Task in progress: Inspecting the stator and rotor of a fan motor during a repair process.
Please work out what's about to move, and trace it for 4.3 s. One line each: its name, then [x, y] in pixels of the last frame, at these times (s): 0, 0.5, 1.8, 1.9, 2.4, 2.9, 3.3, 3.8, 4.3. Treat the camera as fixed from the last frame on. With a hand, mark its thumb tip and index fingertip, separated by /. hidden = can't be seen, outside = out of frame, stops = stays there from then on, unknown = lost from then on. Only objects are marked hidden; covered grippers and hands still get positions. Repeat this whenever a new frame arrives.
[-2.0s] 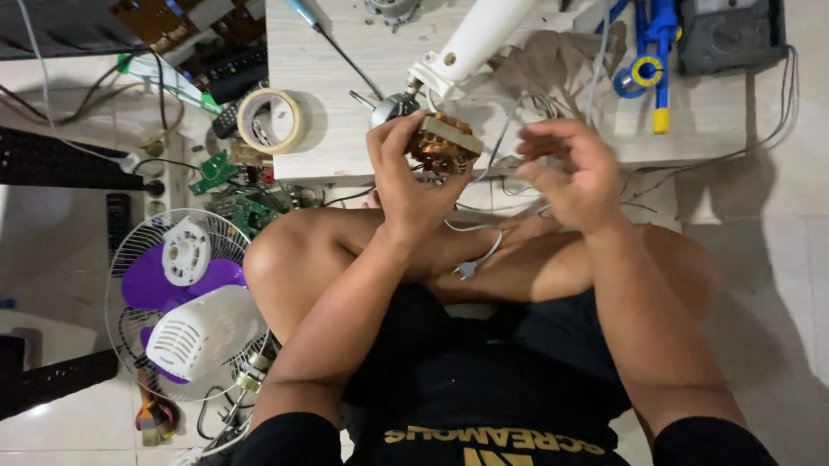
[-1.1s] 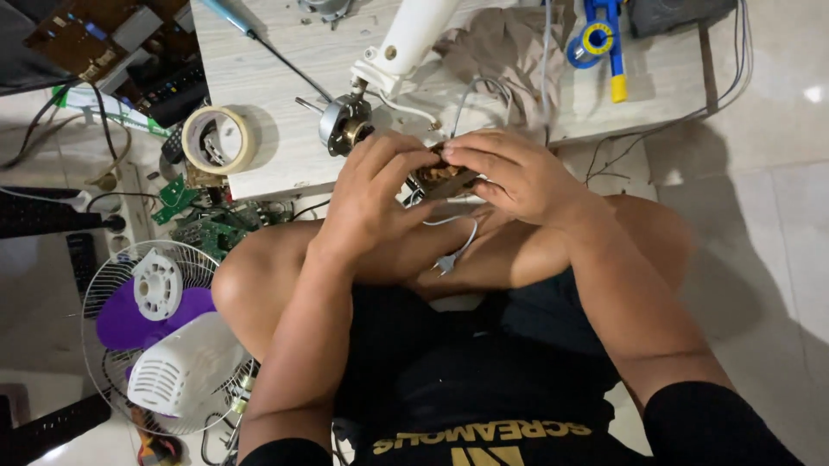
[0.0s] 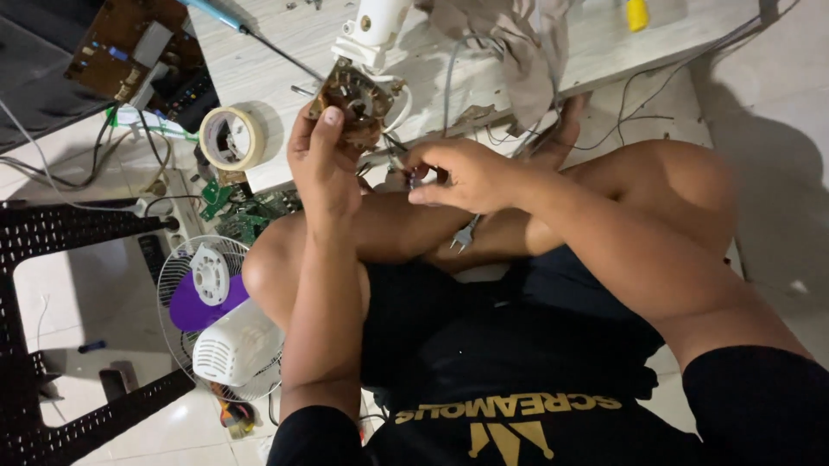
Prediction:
copper-wound stator with wires: [355, 102] [350, 95] [406, 88] [406, 88] [408, 91] [413, 90] [421, 90] [425, 98] [425, 96]
left hand: [330, 113]/[330, 104] [329, 117]/[339, 105] [394, 130]/[384, 90] [395, 130]/[384, 89] [398, 134]/[387, 93] [399, 138]/[388, 102] [406, 144]/[397, 109] [411, 151]/[396, 116] [400, 135]/[396, 118]
right hand: [413, 198]/[407, 167] [428, 168]/[420, 138] [424, 132]/[430, 56] [424, 134]/[430, 56] [422, 139]/[431, 60] [432, 146]/[443, 47] [438, 147]/[449, 47] [437, 152]/[451, 54] [437, 147]/[451, 58]

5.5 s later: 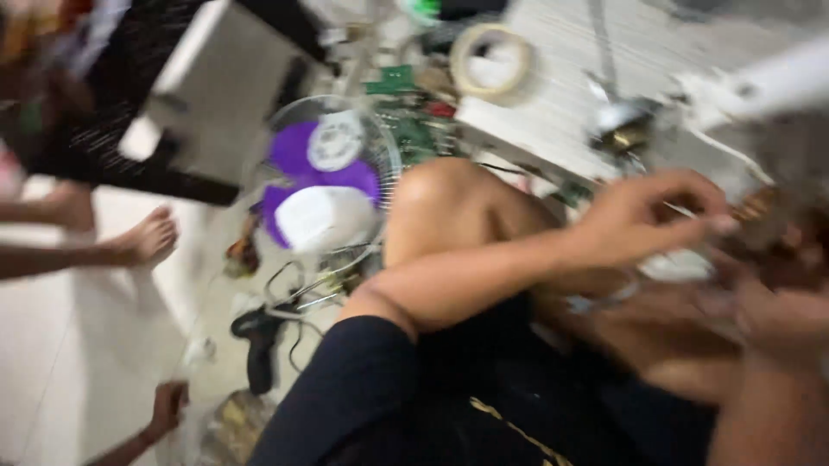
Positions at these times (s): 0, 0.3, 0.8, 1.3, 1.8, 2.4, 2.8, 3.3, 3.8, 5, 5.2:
copper-wound stator with wires: [781, 230] [775, 222] [782, 232] [780, 230] [783, 212] [807, 197] [784, 212] [719, 210] [712, 191] [762, 214] [790, 209]
silver motor end housing: [622, 120] [622, 120] [622, 120] [622, 120] [622, 120] [628, 130] [641, 148] [659, 162] [670, 168] [655, 155] [647, 151]
rotor with steel shaft: [626, 140] [626, 140] [626, 140] [626, 140] [626, 140] [639, 154] [644, 151] [666, 168] [685, 178] [670, 168] [657, 164]
left hand: [714, 232]/[720, 219] [712, 241]/[719, 222] [699, 236]/[703, 228] [709, 232]/[712, 223] [624, 124]/[627, 103] [638, 132]/[623, 113] [638, 116]/[632, 135] [659, 134]/[661, 120] [635, 126]/[686, 121] [630, 112]/[665, 113] [627, 114]/[649, 111]
right hand: [729, 254]/[778, 224] [740, 251]/[748, 229] [734, 255]/[741, 231] [733, 250]/[777, 220] [751, 259]/outside [809, 245]/outside [756, 247]/outside [673, 233]/[785, 190] [668, 204]/[767, 182] [775, 240]/[792, 210] outside/[803, 211]

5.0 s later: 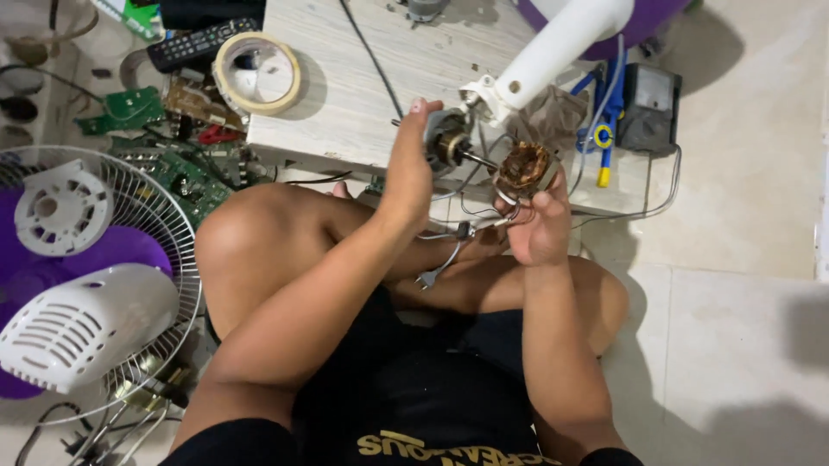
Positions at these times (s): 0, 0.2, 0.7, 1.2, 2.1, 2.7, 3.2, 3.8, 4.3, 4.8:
copper-wound stator with wires: [526, 170] [537, 160] [542, 154] [528, 139] stops
silver motor end housing: [443, 140] [434, 136] [432, 135] [430, 137] [431, 140] [446, 140] [448, 144] [446, 141] [448, 140] [460, 138]
rotor with steel shaft: [457, 149] [445, 146] [442, 142] [442, 147] [445, 152] [459, 155] [467, 162] [476, 167] [481, 168] [485, 169]
left hand: [411, 105]/[437, 99] [409, 106]/[423, 99] [412, 106]/[429, 95] [409, 111]/[424, 98] [412, 116]/[431, 99] [434, 141]/[447, 112] [442, 135]/[430, 107] [442, 131]/[429, 108] [437, 130]/[431, 106] [443, 137]/[433, 108]
right hand: [541, 189]/[542, 162] [566, 175]/[545, 159] [570, 177]/[555, 163] [563, 143]/[540, 137] [551, 146]/[552, 134] [453, 188]/[488, 133] [450, 172]/[480, 145] [466, 180]/[493, 152] [473, 187]/[500, 153] [474, 191]/[497, 157]

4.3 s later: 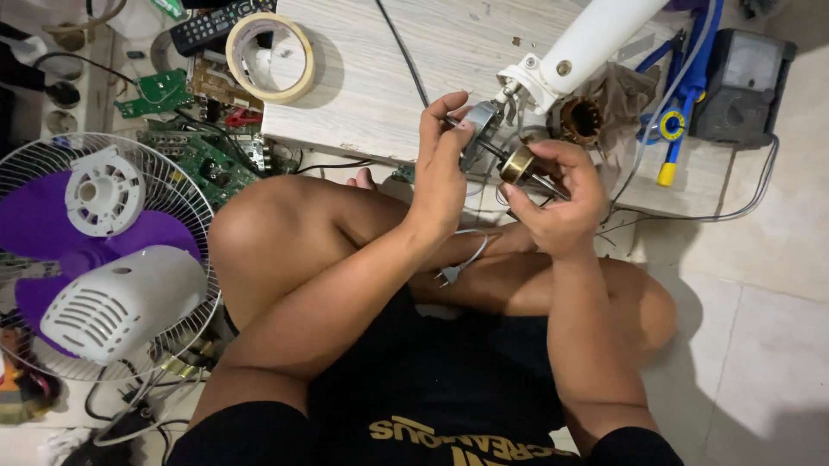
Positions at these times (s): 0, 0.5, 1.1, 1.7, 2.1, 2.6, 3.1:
silver motor end housing: [479, 133] [494, 130] [434, 136] [431, 140] [442, 129] [473, 123] [476, 125]
rotor with steel shaft: [517, 164] [522, 165] [496, 174] [499, 179] [496, 163] [513, 157] [504, 162]
left hand: [466, 123]/[462, 93] [474, 130]/[466, 94] [410, 132]/[417, 97] [412, 139]/[418, 106] [434, 143]/[433, 99] [451, 122]/[447, 83] [451, 129]/[448, 87]
right hand: [505, 187]/[540, 150] [508, 190]/[536, 152] [486, 196]/[513, 160] [489, 195]/[518, 166] [484, 186]/[510, 146] [495, 179]/[528, 143] [499, 187]/[530, 155]

